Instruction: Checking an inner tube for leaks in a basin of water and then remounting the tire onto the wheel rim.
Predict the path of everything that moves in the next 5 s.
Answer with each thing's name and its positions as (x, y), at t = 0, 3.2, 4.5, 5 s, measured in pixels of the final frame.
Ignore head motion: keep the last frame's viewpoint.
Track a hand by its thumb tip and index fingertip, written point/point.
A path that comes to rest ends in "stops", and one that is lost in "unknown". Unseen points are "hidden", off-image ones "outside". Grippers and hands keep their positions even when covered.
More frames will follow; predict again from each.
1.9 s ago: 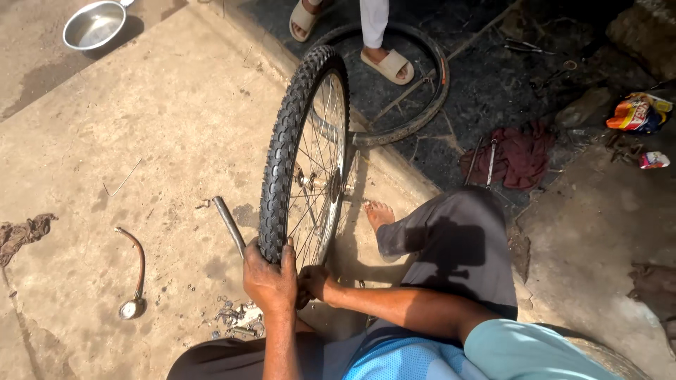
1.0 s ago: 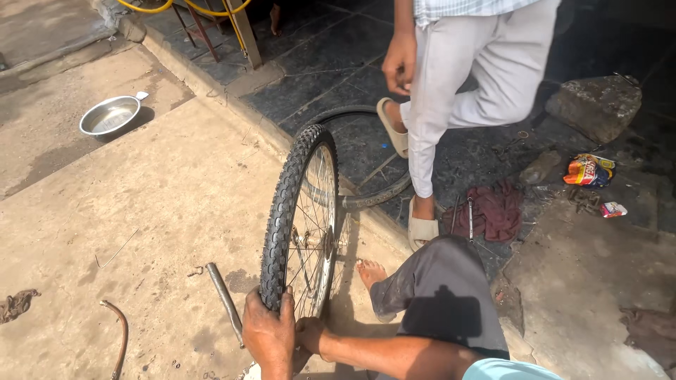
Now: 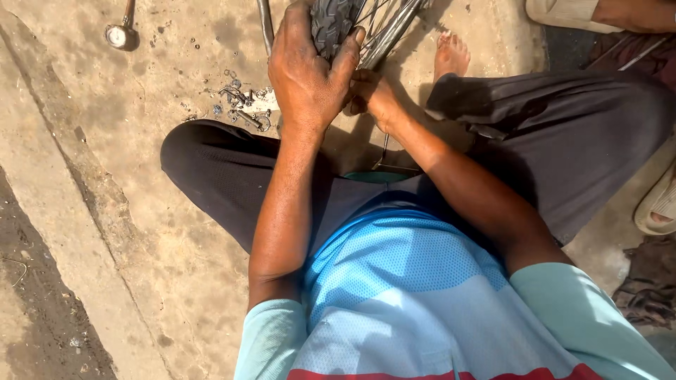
spoked bicycle wheel with black knobby tire: (361, 30) outside outside outside
right hand: (348, 84)/(342, 85) outside outside outside

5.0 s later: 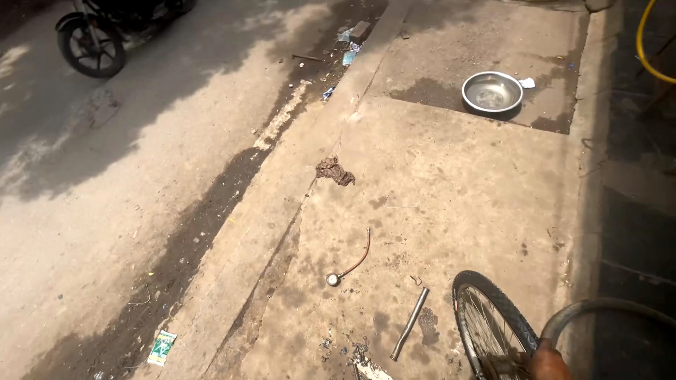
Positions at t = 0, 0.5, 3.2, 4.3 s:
spoked bicycle wheel with black knobby tire: (496, 332) outside outside hidden
right hand: (516, 347)/(543, 340) outside outside unknown

